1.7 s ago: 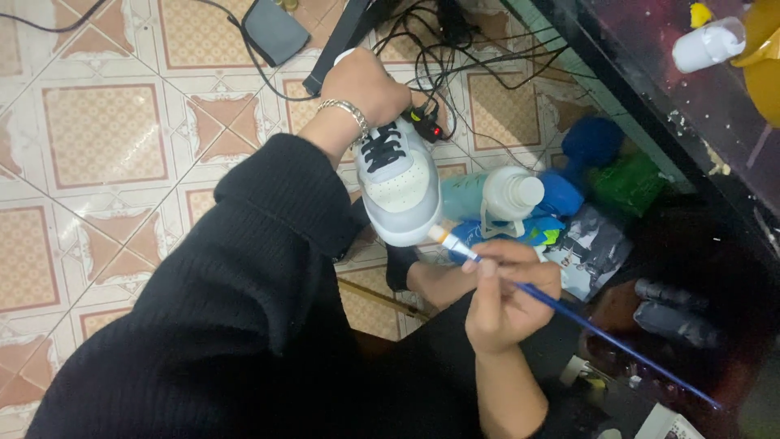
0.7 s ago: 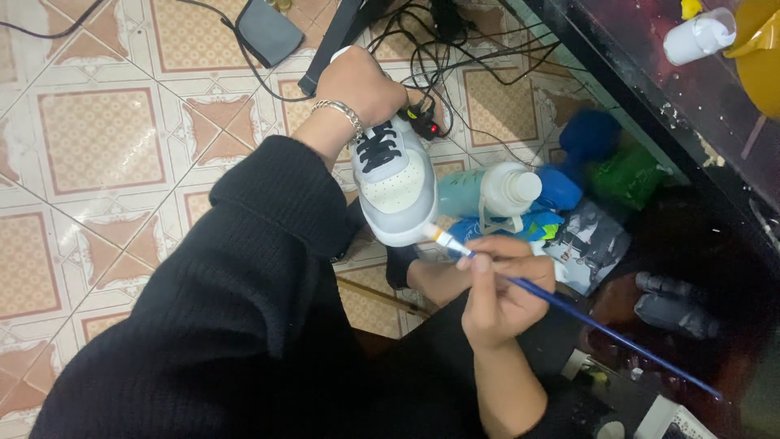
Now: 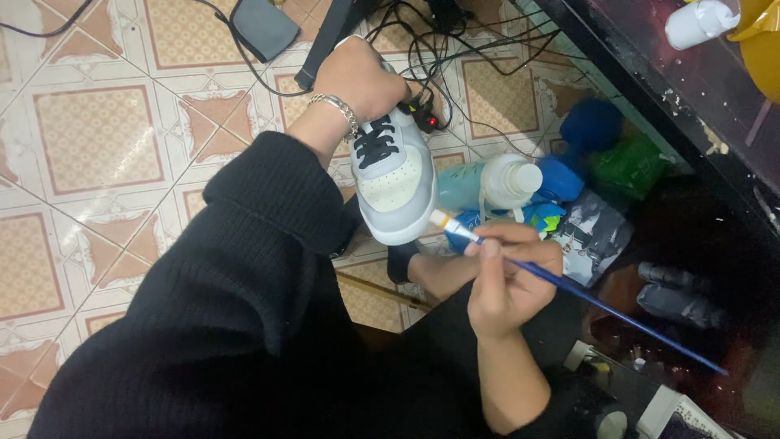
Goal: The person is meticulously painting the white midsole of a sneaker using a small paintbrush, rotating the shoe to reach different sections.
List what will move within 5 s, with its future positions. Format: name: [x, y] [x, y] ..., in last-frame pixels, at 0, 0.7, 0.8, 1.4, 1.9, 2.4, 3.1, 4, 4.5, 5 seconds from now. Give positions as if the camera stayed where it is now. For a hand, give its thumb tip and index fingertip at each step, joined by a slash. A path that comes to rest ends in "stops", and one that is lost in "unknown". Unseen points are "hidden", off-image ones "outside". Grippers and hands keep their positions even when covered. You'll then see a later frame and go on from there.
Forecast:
blue-handled paintbrush: [576, 291] [573, 287] [566, 293] [573, 308] [575, 286] [572, 290] [567, 296] [573, 283] stops
left hand: [391, 93]/[370, 85] [405, 97]/[371, 79] [415, 98]/[375, 84] [407, 97]/[371, 78] [420, 101]/[374, 79] [424, 103]/[382, 89] [433, 109]/[384, 90] [436, 110]/[387, 91] [441, 110]/[397, 103] [435, 114]/[394, 99]
right hand: [491, 241]/[502, 252] [487, 244]/[498, 253] [476, 254]/[492, 264] [483, 257]/[495, 265] [483, 242]/[497, 253] [490, 249]/[505, 258] [479, 260]/[495, 271] [481, 237]/[492, 248] stops

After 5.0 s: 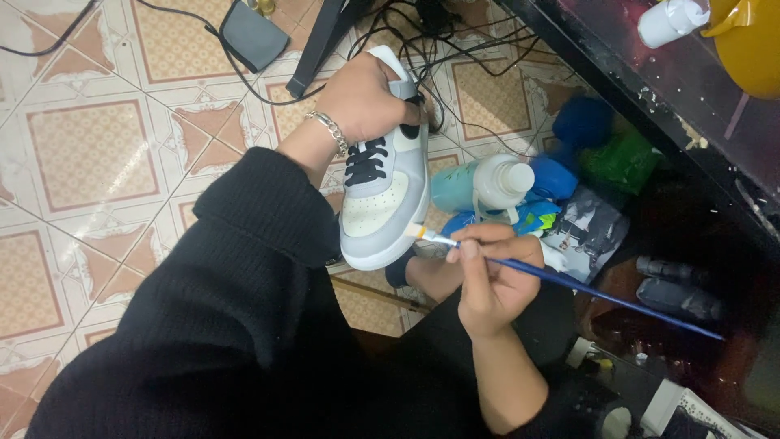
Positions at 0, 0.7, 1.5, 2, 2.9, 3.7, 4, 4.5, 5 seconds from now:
white and grey sneaker: [385, 163] [386, 164] [387, 168] [388, 170] [375, 150] [405, 116] [396, 157] [388, 148] [392, 148]
blue-handled paintbrush: [564, 282] [565, 276] [568, 271] [570, 273] [614, 313] [652, 297] [647, 292] [611, 329] [598, 327]
left hand: [422, 119]/[381, 107] [429, 120]/[388, 116] [431, 125]/[388, 119] [433, 127]/[382, 112] [402, 100]/[357, 100] [407, 107]/[389, 96] [428, 124]/[358, 115] [419, 110]/[348, 102] [419, 114]/[349, 107]
right hand: [471, 243]/[482, 252] [476, 237]/[489, 248] [479, 232]/[492, 241] [485, 229]/[497, 239] [545, 247]/[558, 261] [600, 239]/[611, 254] [601, 238]/[615, 252] [528, 252]/[544, 264] [523, 241]/[536, 254]

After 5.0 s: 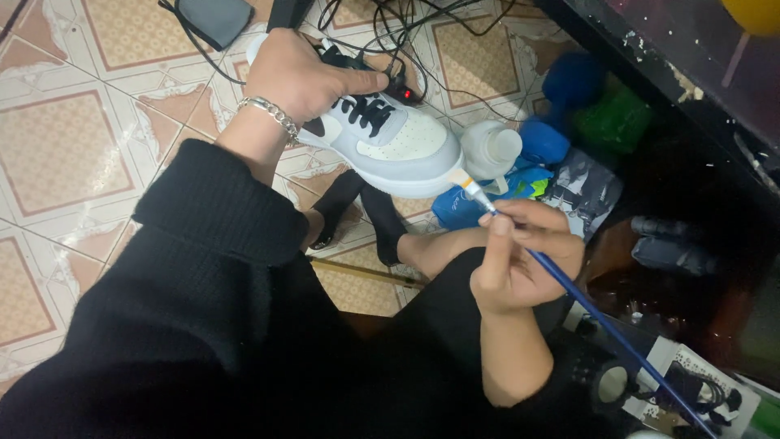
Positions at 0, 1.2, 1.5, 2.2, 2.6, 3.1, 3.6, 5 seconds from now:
white and grey sneaker: [361, 123] [360, 124] [359, 123] [360, 129] [362, 125] [376, 121] [366, 91] [387, 119]
blue-handled paintbrush: [585, 305] [543, 318] [572, 314] [612, 278] [623, 274] [655, 286] outside outside
left hand: [388, 83]/[308, 81] [390, 85]/[309, 82] [388, 85]/[305, 79] [390, 90]/[305, 77] [381, 78]/[325, 79] [404, 53]/[348, 54] [389, 83]/[371, 67] [402, 27]/[347, 76]
right hand: [503, 217]/[518, 231] [467, 240]/[483, 246] [489, 230]/[508, 242] [520, 214]/[528, 221] [545, 208]/[554, 224] [569, 222]/[604, 250] outside [742, 122]/[777, 152]

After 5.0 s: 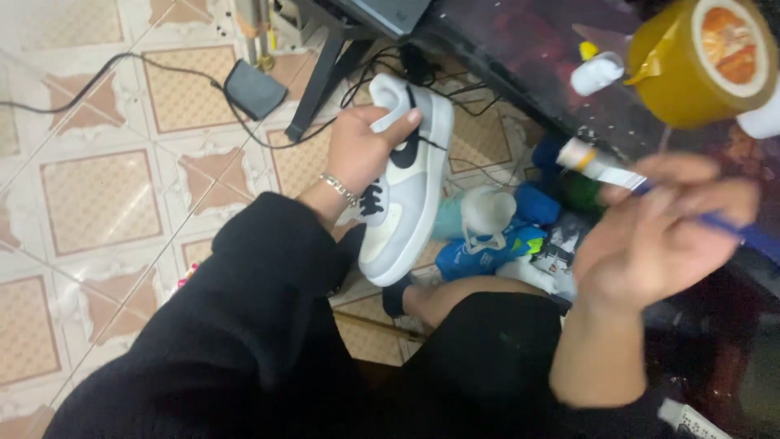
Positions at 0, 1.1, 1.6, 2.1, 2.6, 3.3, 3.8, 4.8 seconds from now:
blue-handled paintbrush: [701, 215] [539, 302] [547, 303] [541, 299] [553, 289] [543, 320] [550, 322] [551, 315]
left hand: [417, 112]/[374, 145] [428, 132]/[384, 152] [430, 132]/[381, 151] [432, 137]/[378, 150] [434, 138]/[381, 151] [431, 136]/[380, 150] [427, 132]/[379, 152] [432, 136]/[380, 152]
right hand: [654, 184]/[680, 204] [437, 269]/[453, 277] [453, 259]/[466, 270] [440, 269]/[454, 278] [458, 245]/[472, 259] [430, 278]/[447, 285] [449, 268]/[464, 276] [445, 266]/[456, 269]

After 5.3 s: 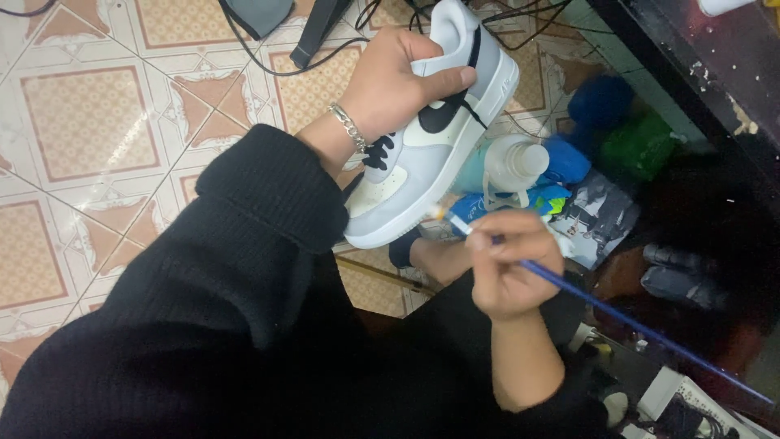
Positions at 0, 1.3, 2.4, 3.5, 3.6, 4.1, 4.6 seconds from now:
white and grey sneaker: [431, 134] [436, 137] [426, 143] [430, 142] [434, 142] [439, 148] [434, 149]
blue-handled paintbrush: [598, 306] [578, 320] [648, 283] outside outside outside outside
left hand: [475, 72]/[407, 86] [480, 81]/[417, 103] [485, 115]/[420, 87] [427, 38]/[414, 82] [433, 42]/[416, 83] [436, 48]/[421, 96] [423, 80]/[436, 57]
right hand: [474, 237]/[491, 249] [480, 218]/[491, 233] [562, 196]/[570, 216] outside outside outside outside

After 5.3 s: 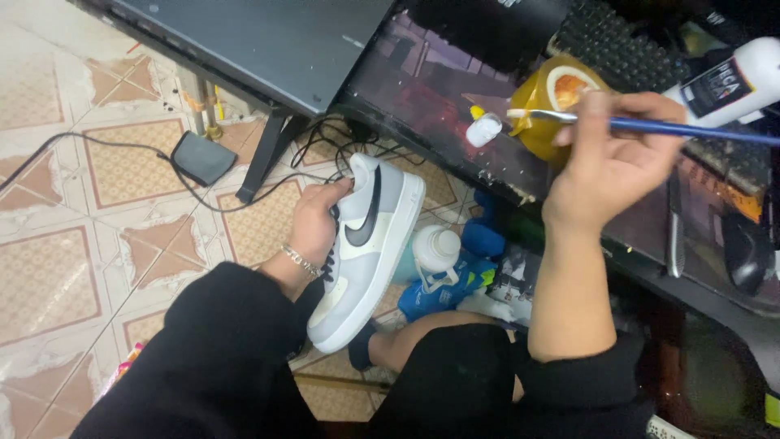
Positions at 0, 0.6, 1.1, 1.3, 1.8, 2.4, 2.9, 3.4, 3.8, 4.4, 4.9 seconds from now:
blue-handled paintbrush: [652, 127] [505, 295] [499, 295] [498, 295] [490, 301] [494, 291] [494, 295] [500, 295] [497, 296] [507, 306] [499, 342]
left hand: [338, 180]/[351, 191] [354, 182]/[365, 195] [352, 181]/[348, 214] [357, 181]/[325, 207] [358, 182]/[329, 209] [360, 182]/[330, 213] [362, 185]/[333, 215] [364, 186]/[334, 216] [365, 187]/[335, 216] [366, 187]/[335, 216] [360, 184]/[330, 214]
right hand: [595, 91]/[624, 101] [425, 273]/[443, 291] [416, 268]/[429, 283] [414, 270]/[426, 281] [404, 292]/[418, 298] [412, 272]/[421, 279] [406, 276]/[419, 286] [417, 266]/[428, 277] [409, 276]/[421, 285] [420, 270]/[430, 281] [398, 295]/[412, 301]

